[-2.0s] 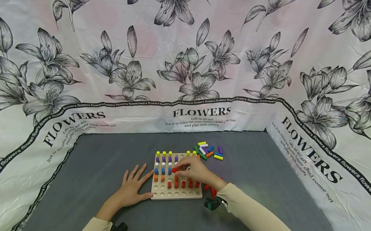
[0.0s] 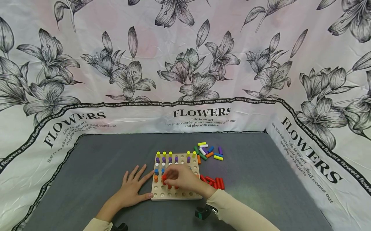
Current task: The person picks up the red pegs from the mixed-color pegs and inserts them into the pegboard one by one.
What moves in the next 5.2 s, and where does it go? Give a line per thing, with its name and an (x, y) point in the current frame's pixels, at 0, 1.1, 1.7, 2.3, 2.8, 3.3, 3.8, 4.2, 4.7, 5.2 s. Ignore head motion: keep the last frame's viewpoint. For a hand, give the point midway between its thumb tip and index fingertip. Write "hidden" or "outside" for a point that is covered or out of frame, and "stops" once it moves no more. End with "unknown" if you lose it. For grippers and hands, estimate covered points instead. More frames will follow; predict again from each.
right hand: (167, 178) (165, 182) (165, 182) (164, 184) (165, 185) (165, 181) (175, 172) (188, 167) (203, 169) (211, 174)

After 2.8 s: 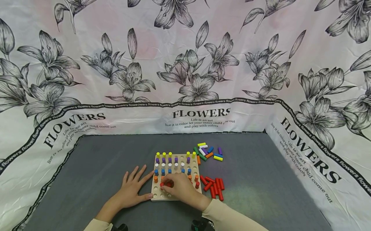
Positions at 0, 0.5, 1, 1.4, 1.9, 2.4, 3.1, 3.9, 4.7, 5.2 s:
red peg: (209, 180) (209, 180) (209, 180) (209, 180) (209, 180) (209, 180) (209, 179) (208, 178) (205, 173) (201, 172)
right hand: (164, 185) (165, 181) (175, 172) (188, 167) (203, 169) (211, 174) (210, 177) (210, 177) (205, 173) (202, 172)

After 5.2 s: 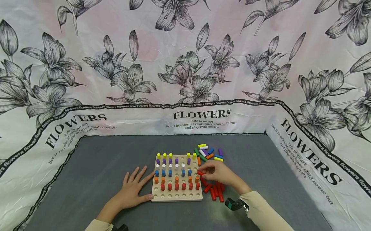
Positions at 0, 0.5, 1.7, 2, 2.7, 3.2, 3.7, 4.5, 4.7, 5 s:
red peg: (201, 173) (194, 172) (174, 178) (171, 179) (165, 181) (159, 181) (157, 181) stops
right hand: (202, 173) (195, 172) (176, 177) (174, 178) (167, 180) (162, 180) (159, 179) stops

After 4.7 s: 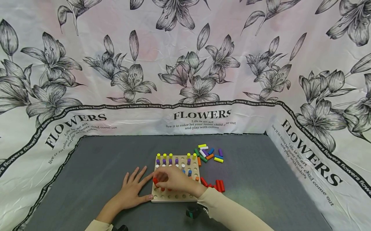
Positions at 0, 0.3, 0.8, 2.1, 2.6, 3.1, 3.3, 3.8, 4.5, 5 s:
right hand: (158, 181) (158, 182) (158, 184) (158, 185) (158, 185) (158, 185) (160, 183) (169, 179) (196, 171) (210, 171)

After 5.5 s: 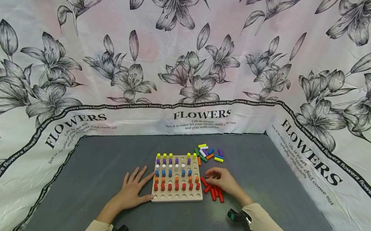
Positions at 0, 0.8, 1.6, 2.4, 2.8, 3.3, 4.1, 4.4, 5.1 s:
red peg: (204, 182) (203, 180) (205, 179) (204, 173) (201, 172) (200, 176) (200, 187) (200, 190) (199, 193)
right hand: (208, 177) (205, 179) (206, 178) (205, 173) (203, 172) (201, 176) (201, 185) (201, 189) (201, 191)

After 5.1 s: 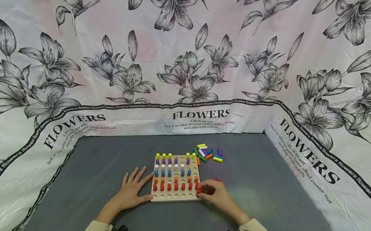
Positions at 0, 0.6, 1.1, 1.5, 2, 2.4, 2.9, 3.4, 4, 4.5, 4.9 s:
red peg: (206, 189) (206, 189) (206, 189) (206, 189) (206, 187) (206, 186) (206, 186) (205, 184) (205, 183) (204, 181) (202, 179)
right hand: (200, 191) (200, 190) (206, 182) (207, 182) (205, 185) (205, 185) (204, 185) (204, 184) (205, 183) (204, 181) (202, 180)

